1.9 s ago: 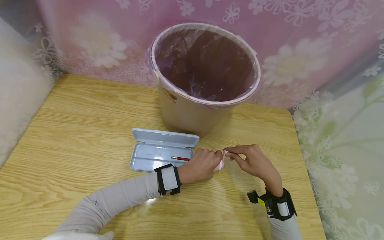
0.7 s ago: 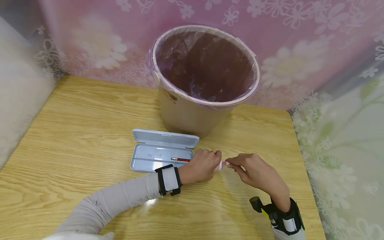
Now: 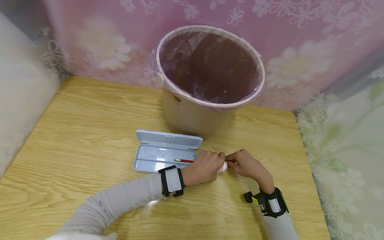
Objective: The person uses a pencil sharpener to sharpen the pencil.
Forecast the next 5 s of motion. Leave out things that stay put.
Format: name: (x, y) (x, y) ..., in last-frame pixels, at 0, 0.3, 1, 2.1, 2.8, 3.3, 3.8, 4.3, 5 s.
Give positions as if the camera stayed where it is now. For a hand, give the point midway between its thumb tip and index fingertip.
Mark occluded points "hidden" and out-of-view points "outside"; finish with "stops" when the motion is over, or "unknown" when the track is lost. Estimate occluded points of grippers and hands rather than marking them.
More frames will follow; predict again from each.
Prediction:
right hand: (226, 163) (227, 175) (234, 173) (228, 156) (228, 182) (233, 168) (232, 156) (228, 155) (225, 181)

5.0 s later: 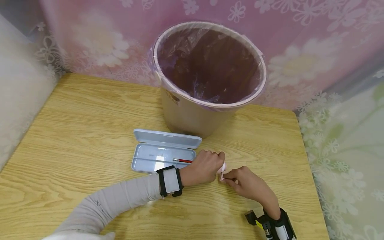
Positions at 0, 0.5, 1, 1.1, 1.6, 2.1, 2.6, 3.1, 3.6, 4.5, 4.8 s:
right hand: (225, 182) (233, 175) (234, 160) (233, 156) (226, 169) (229, 183) (234, 174) (233, 159) (232, 155) (229, 153) (226, 161)

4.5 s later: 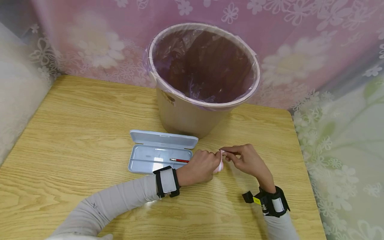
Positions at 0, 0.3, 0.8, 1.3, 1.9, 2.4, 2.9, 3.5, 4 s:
right hand: (225, 152) (222, 160) (222, 180) (229, 159) (223, 157) (222, 180) (229, 169) (228, 153) (223, 161)

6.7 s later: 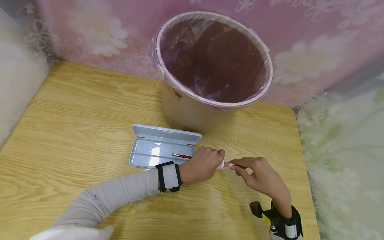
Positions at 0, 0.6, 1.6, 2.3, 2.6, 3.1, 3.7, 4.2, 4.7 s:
right hand: (233, 166) (225, 159) (229, 178) (234, 163) (232, 154) (223, 172) (229, 179) (234, 167) (232, 154)

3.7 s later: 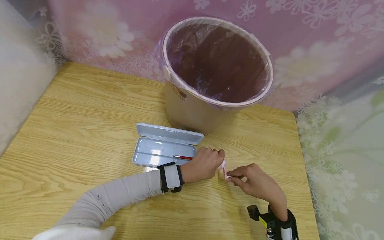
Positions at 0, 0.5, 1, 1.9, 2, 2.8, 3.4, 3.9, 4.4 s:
right hand: (230, 178) (235, 167) (233, 154) (224, 176) (224, 178) (234, 156) (227, 163) (227, 179) (234, 168)

